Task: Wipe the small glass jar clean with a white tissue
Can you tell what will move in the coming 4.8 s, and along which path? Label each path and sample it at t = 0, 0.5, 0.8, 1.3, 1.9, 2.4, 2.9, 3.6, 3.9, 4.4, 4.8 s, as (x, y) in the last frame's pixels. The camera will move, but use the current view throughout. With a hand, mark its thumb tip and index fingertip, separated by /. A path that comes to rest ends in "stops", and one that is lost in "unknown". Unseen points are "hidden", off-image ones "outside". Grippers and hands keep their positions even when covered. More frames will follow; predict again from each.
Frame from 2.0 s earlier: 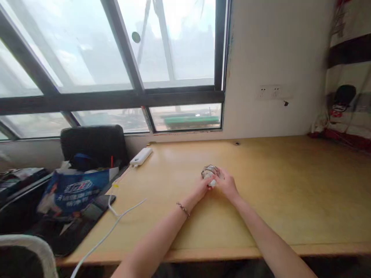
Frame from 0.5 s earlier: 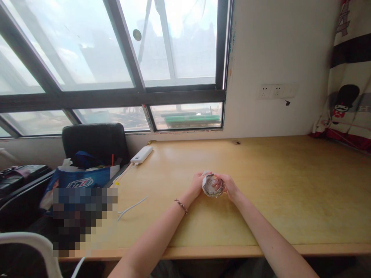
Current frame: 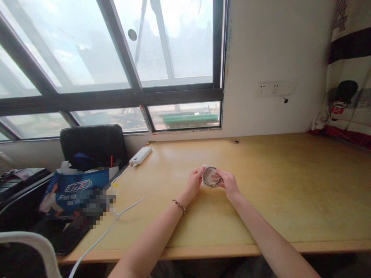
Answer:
small clear glass jar: (212, 177) (217, 173) (218, 172) (219, 173) (216, 178) (216, 176) (215, 172) (209, 176) (209, 175) (208, 173) (202, 171)
white tissue: (209, 176) (212, 166) (213, 167) (213, 169) (212, 170) (212, 167) (202, 165) (208, 177) (212, 171) (215, 167) (209, 170)
left hand: (205, 168)/(210, 170) (213, 177)/(218, 172) (214, 177)/(216, 179) (216, 180)/(220, 181) (214, 179)/(221, 179) (215, 178)/(217, 179) (210, 172)/(211, 165) (202, 172)/(208, 169) (203, 170)/(211, 168) (206, 170)/(215, 169) (195, 167)/(207, 167)
right hand: (218, 170)/(214, 173) (222, 168)/(218, 171) (221, 169)/(219, 169) (222, 170)/(221, 169) (219, 170)/(218, 175) (221, 169)/(219, 171) (221, 168)/(217, 167) (205, 185)/(209, 166) (206, 185)/(210, 167) (209, 181)/(210, 168) (210, 181)/(203, 174)

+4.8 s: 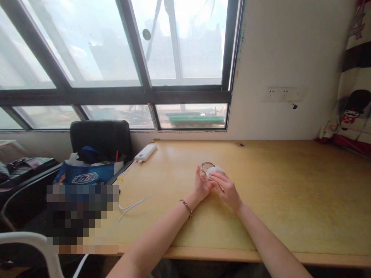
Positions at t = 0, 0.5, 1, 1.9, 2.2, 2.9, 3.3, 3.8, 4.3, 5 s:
small clear glass jar: (208, 171) (207, 174) (215, 186) (208, 171) (209, 171) (210, 174) (206, 172) (212, 172) (207, 172) (210, 177)
white tissue: (215, 171) (217, 171) (220, 168) (210, 175) (207, 177) (217, 173) (211, 175) (218, 172) (222, 174) (225, 177)
left hand: (200, 167)/(212, 168) (201, 168)/(215, 177) (215, 174)/(218, 190) (200, 168)/(210, 169) (201, 168)/(211, 171) (203, 169)/(216, 172) (198, 168)/(211, 172) (207, 169)/(217, 173) (201, 167)/(212, 173) (205, 168)/(219, 181)
right hand: (216, 182)/(209, 175) (218, 180)/(211, 175) (219, 180)/(210, 177) (213, 185)/(207, 177) (211, 187)/(205, 176) (213, 184)/(208, 174) (215, 183)/(207, 175) (212, 185)/(206, 176) (216, 183)/(209, 186) (229, 171)/(226, 168)

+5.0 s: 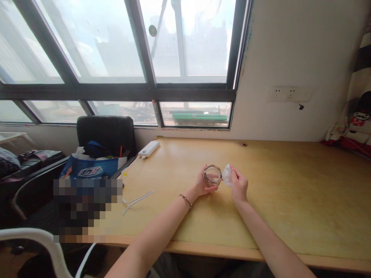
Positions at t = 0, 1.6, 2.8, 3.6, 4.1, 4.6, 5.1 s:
small clear glass jar: (212, 175) (217, 173) (214, 168) (213, 166) (211, 170) (216, 179) (215, 170)
left hand: (208, 166)/(221, 179) (212, 168)/(220, 170) (216, 171)/(208, 167) (208, 166)/(213, 164) (205, 165)/(215, 164) (214, 171)/(217, 171) (209, 168)/(218, 168)
right hand: (232, 170)/(229, 167) (227, 169)/(221, 167) (219, 177)/(222, 166) (229, 171)/(219, 163) unknown

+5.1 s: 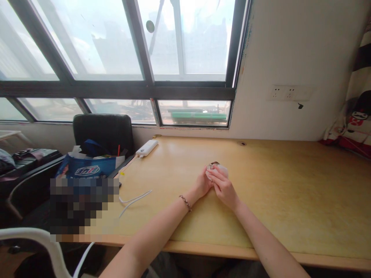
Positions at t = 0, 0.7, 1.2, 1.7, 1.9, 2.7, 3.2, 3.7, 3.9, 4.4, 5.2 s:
small clear glass jar: (214, 169) (216, 172) (223, 172) (227, 170) (226, 172) (229, 171) (225, 172) (223, 173) (220, 173) (218, 168) (263, 157)
white tissue: (221, 171) (221, 172) (223, 172) (223, 172) (219, 166) (220, 172) (216, 171) (220, 180) (220, 182) (214, 178) (221, 178)
left hand: (208, 167)/(216, 168) (214, 170)/(216, 165) (225, 183)/(216, 163) (222, 177)/(223, 173) (217, 172)/(219, 166) (223, 178)/(222, 175) (215, 169)/(214, 171) (218, 172)/(223, 176) (218, 172)/(221, 176) (215, 171)/(216, 173) (218, 175)/(218, 175)
right hand: (216, 181)/(206, 174) (223, 171)/(220, 165) (225, 172)/(221, 169) (230, 172)/(230, 165) (229, 173)/(229, 168) (231, 172)/(232, 168) (227, 174)/(228, 167) (225, 172)/(225, 167) (224, 169)/(224, 166) (217, 177)/(215, 174) (263, 162)/(262, 161)

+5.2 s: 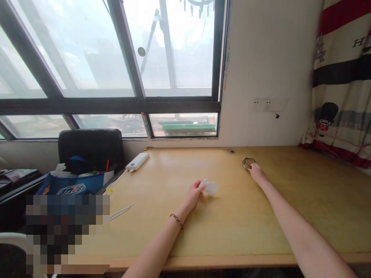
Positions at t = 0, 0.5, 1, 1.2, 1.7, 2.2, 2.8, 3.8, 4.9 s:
left hand: (206, 185)/(207, 185) (208, 186)/(208, 186) (208, 186)/(208, 185) (207, 186)/(207, 183) (207, 186)/(204, 177) (203, 183)/(205, 185) (202, 182)/(206, 186) (209, 189)/(210, 187) (206, 198)/(210, 185)
right hand: (249, 169)/(249, 168) (250, 167)/(250, 167) (246, 166)/(246, 163) (222, 176)/(222, 173) (219, 183)/(218, 184) (220, 181)/(220, 183) (217, 186)/(215, 182) (217, 189)/(214, 185) (220, 186)/(217, 183)

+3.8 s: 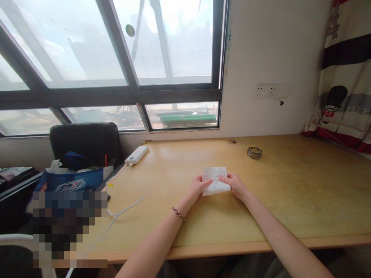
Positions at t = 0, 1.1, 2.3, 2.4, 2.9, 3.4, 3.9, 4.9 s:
white tissue: (216, 180) (217, 180) (216, 178) (216, 181) (219, 192) (220, 182) (210, 172) (218, 178)
left hand: (213, 180)/(213, 178) (210, 189)/(214, 175) (202, 185)/(203, 188) (201, 180)/(203, 183) (218, 190)/(221, 181) (220, 193)/(223, 192) (215, 182)/(216, 177) (220, 191)/(223, 188)
right hand: (221, 179)/(218, 176) (225, 176)/(221, 173) (224, 176)/(225, 175) (225, 177)/(224, 174) (223, 180)/(221, 180) (226, 171)/(222, 165) (228, 171)/(216, 167) (225, 176)/(211, 176)

